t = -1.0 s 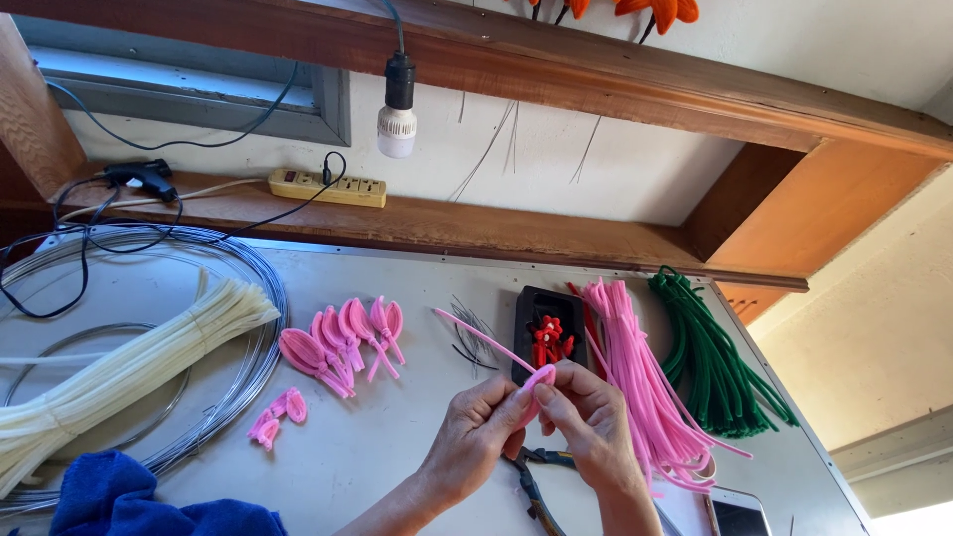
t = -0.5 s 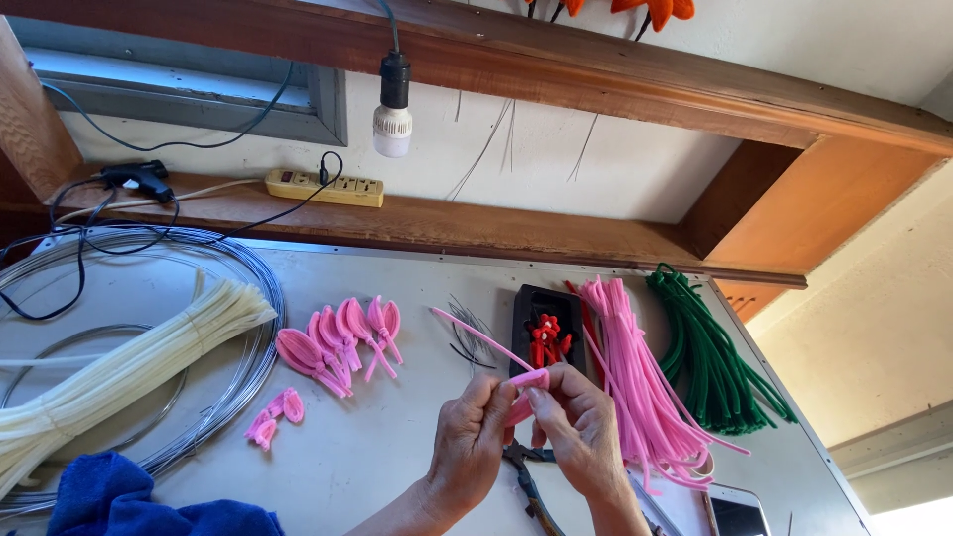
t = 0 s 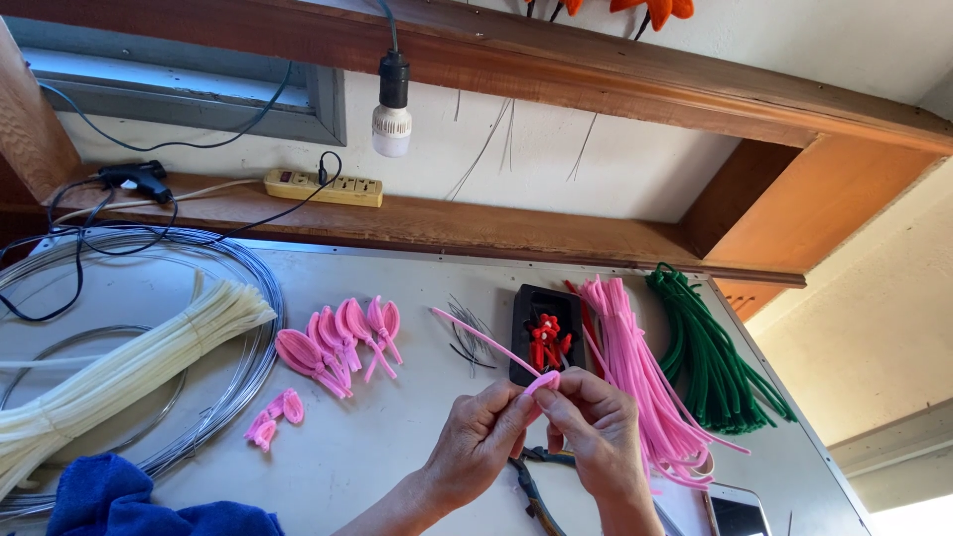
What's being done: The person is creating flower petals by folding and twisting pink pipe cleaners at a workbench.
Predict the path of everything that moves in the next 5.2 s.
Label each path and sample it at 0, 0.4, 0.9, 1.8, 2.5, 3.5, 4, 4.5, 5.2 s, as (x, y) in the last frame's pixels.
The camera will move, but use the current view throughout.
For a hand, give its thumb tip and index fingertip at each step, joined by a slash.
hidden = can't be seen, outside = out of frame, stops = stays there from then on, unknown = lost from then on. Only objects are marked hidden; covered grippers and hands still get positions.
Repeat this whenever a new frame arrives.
pink pipe cleaner petal with long tail: (541, 384) (547, 407) (543, 388) (511, 379) (506, 391) (508, 376) (503, 386) stops
left hand: (533, 402)/(545, 409) (543, 408)/(542, 427) (534, 399)/(541, 410) (518, 381)/(522, 373) (506, 372)/(514, 386) (505, 384)/(502, 352) (491, 391)/(503, 363) (485, 384)/(497, 371) (501, 381)/(499, 370)
right hand: (541, 391)/(532, 389) (569, 390)/(551, 381) (581, 375)/(555, 355) (512, 393)/(495, 393) (503, 406)/(485, 414) (515, 398)/(494, 410) (513, 406)/(493, 418) (501, 409)/(485, 421) (503, 409)/(487, 431)

